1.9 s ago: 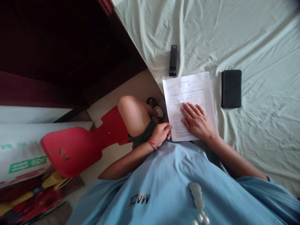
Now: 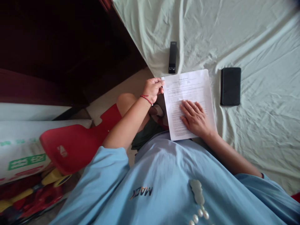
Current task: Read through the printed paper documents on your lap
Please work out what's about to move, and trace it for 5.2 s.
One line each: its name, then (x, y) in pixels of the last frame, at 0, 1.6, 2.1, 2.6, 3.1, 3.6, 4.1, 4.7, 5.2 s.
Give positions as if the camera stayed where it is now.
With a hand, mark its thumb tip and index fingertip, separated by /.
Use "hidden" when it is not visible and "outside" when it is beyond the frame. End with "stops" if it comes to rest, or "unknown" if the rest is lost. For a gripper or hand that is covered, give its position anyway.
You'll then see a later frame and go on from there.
left hand: (169, 81)/(163, 84) (169, 78)/(164, 84) (170, 78)/(166, 85) (175, 77)/(169, 85) (175, 91)/(168, 101) (169, 96)/(166, 101) (169, 95)/(166, 101) (168, 96)/(163, 101) (168, 94)/(161, 99)
right hand: (181, 117)/(179, 105) (191, 73)/(190, 74) (197, 74)/(196, 79) (176, 73)/(175, 77) (177, 72)/(177, 78) (193, 79)/(189, 75) (190, 94)/(179, 88) (196, 132)/(193, 118) (206, 131)/(202, 118)

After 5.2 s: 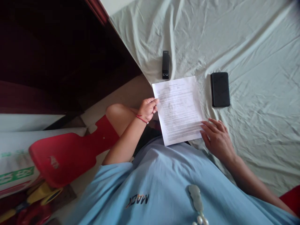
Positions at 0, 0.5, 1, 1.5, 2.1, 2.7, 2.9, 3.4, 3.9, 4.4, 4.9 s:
right hand: (201, 132)/(196, 119) (172, 103)/(167, 94) (188, 105)/(189, 93) (185, 101)/(183, 88) (180, 102)/(177, 90) (180, 101)/(176, 89) (180, 101)/(176, 89) (180, 101)/(176, 90) (180, 87)/(177, 79) (174, 82)/(172, 84) (169, 82)/(174, 86)

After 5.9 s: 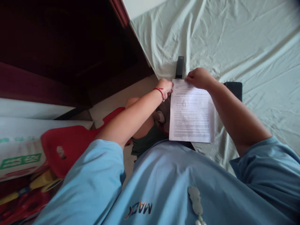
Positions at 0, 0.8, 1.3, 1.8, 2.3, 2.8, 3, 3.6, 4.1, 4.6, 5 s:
stack of printed white paper documents: (193, 111) (195, 109) (195, 109) (194, 111) (188, 118) (188, 117) (187, 117) (190, 117) stops
left hand: (175, 86)/(171, 83) (176, 84)/(174, 84) (175, 85)/(174, 83) (173, 86)/(175, 86) (166, 98)/(165, 100) (176, 115)/(175, 117) (179, 127)/(181, 127) stops
right hand: (186, 79)/(187, 83) (183, 77)/(174, 70) (182, 81)/(173, 69) (183, 81)/(175, 66) (200, 120)/(190, 115) (200, 120)/(194, 115) (202, 119)/(196, 114) (220, 101)/(248, 92) (221, 105)/(248, 95) (221, 104)/(240, 99) (221, 104)/(240, 100)

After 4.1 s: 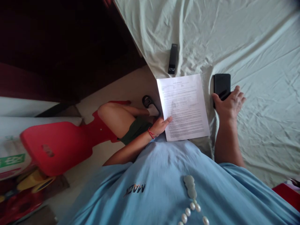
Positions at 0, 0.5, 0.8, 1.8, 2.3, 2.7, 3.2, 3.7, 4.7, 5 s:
right hand: (212, 95)/(238, 86) (213, 94)/(230, 89) (212, 94)/(230, 90) (180, 137)/(168, 135) (194, 114)/(190, 110) (194, 113)/(190, 109) (222, 96)/(219, 93) (218, 99)/(217, 94) (218, 98)/(215, 95) (221, 98)/(218, 94)

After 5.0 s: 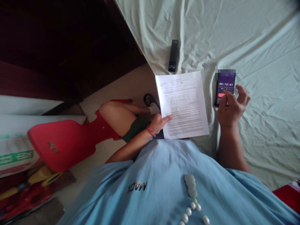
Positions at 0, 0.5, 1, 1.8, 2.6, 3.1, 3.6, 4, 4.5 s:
left hand: (175, 116)/(174, 113) (175, 116)/(175, 115) (169, 110)/(172, 112) (168, 109)/(170, 111) (160, 80)/(161, 77) (158, 78)/(160, 79) (158, 74)/(158, 75) (158, 81)/(156, 88) (160, 85)/(159, 93)
right hand: (223, 96)/(220, 92) (190, 110)/(186, 109) (194, 107)/(191, 108) (187, 100)/(185, 90) (187, 101)/(184, 92) (189, 99)/(187, 89) (192, 98)/(195, 84) stops

